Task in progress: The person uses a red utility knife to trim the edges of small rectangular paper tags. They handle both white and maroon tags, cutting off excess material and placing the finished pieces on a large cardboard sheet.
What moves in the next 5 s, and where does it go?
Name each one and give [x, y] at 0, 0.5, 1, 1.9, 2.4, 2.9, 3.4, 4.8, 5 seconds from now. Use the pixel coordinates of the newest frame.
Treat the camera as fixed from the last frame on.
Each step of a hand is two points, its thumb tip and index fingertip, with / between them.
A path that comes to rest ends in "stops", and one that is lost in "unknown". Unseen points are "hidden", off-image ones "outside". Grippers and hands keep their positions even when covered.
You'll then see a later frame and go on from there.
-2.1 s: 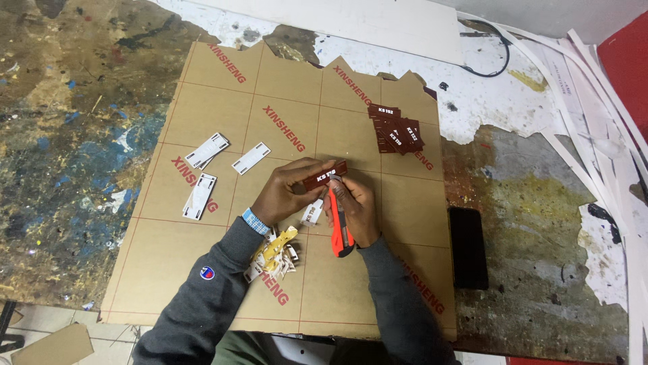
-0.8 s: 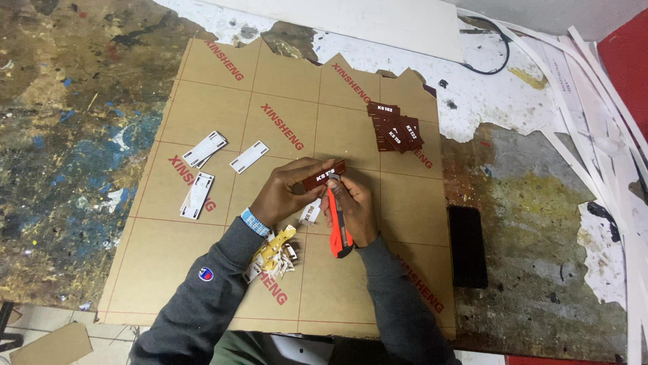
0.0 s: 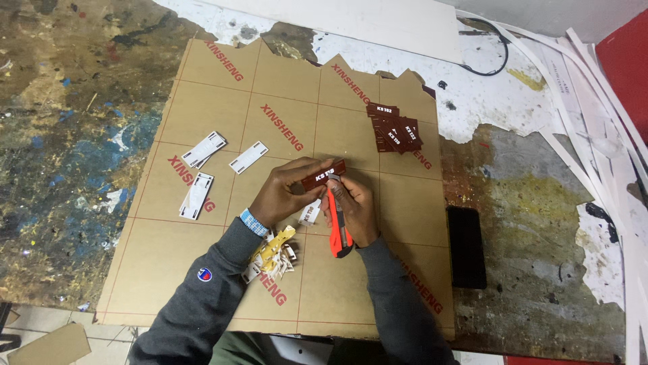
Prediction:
red utility knife: [338, 219] [338, 220] [338, 219] [337, 219] [338, 220] [338, 220] [337, 219] [354, 210] [351, 216]
right hand: [330, 181]/[324, 195] [330, 181]/[324, 194] [329, 182]/[323, 193] [329, 181]/[324, 195] [329, 182]/[325, 194] [329, 182]/[323, 192] [329, 181]/[325, 197] [342, 173]/[343, 176] [334, 181]/[339, 182]

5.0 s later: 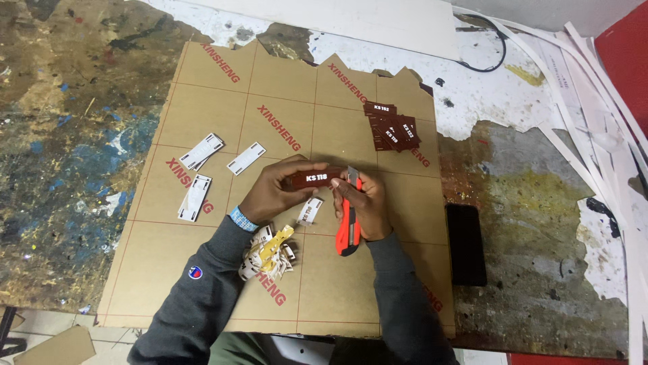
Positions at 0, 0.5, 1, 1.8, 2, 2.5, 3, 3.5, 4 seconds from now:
red utility knife: [349, 215] [341, 215] [341, 214] [335, 224] [329, 228] stops
left hand: [319, 193]/[323, 164] [318, 176]/[312, 168] [305, 165]/[313, 158] [300, 154]/[319, 174] [308, 158]/[317, 176] [312, 167]/[308, 195] [311, 167]/[315, 193] [310, 166]/[318, 190] [309, 168]/[321, 188]
right hand: [332, 180]/[336, 181] [324, 188]/[329, 191] [324, 184]/[331, 187] [326, 189]/[317, 197] [319, 193]/[309, 202] [317, 195]/[309, 206] [316, 195]/[310, 210] stops

